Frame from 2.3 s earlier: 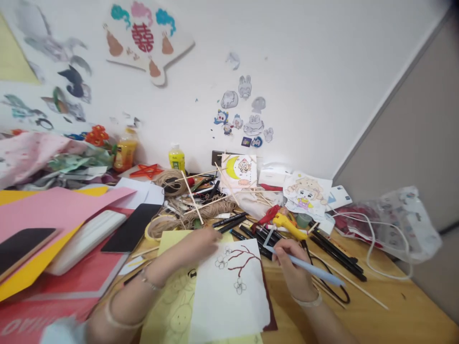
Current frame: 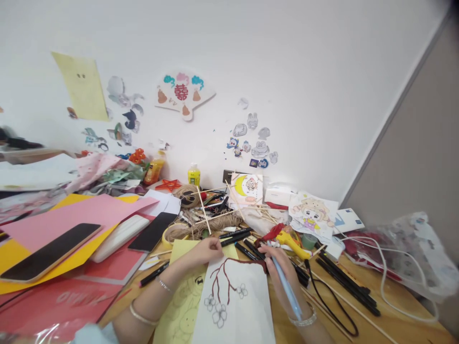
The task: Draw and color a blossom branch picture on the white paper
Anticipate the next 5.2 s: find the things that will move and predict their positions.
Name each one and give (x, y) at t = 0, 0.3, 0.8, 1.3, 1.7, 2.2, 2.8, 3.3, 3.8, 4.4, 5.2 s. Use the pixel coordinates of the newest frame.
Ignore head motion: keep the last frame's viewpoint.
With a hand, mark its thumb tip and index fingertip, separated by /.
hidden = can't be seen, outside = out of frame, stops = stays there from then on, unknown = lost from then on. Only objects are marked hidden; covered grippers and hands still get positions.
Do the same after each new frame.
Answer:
light blue pen: (285, 285) (285, 287) (272, 275) (259, 276) (260, 279) (259, 281) (260, 279) (260, 278) (259, 280) (258, 277) (259, 276)
left hand: (223, 257)/(223, 253) (230, 274)/(235, 268) (229, 259)/(234, 260) (237, 261)/(232, 257) stops
right hand: (268, 258)/(260, 249) (263, 263)/(257, 261) (252, 270)/(251, 271) (239, 275)/(249, 290) (240, 277)/(249, 290) stops

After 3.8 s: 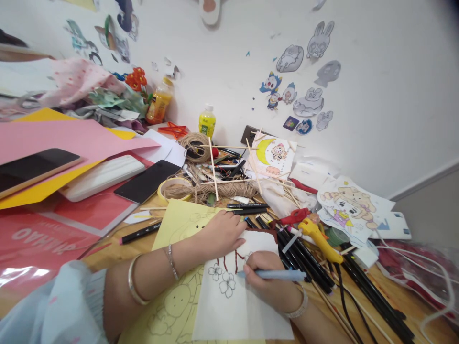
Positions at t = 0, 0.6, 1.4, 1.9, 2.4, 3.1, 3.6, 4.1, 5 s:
light blue pen: (272, 274) (271, 270) (272, 268) (273, 267) (274, 268) (273, 266) (274, 268) (274, 267) (277, 265)
right hand: (247, 264)/(255, 281) (247, 263)/(256, 280) (248, 262)/(259, 278) (249, 262)/(260, 278) (250, 260)/(261, 275) (251, 259)/(259, 278) (251, 259)/(260, 278) (252, 257)/(260, 275) (254, 255)/(265, 273)

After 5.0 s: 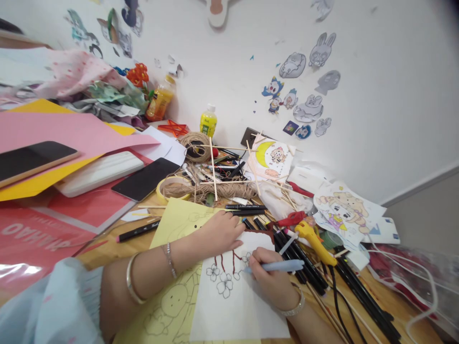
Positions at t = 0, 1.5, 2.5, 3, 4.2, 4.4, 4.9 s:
light blue pen: (274, 267) (275, 267) (270, 276) (268, 275) (271, 271) (271, 271) (275, 268)
right hand: (252, 256)/(262, 274) (252, 258)/(262, 276) (245, 269)/(255, 285) (243, 271)/(253, 287) (248, 266)/(260, 282) (248, 266)/(260, 281) (250, 263)/(261, 281)

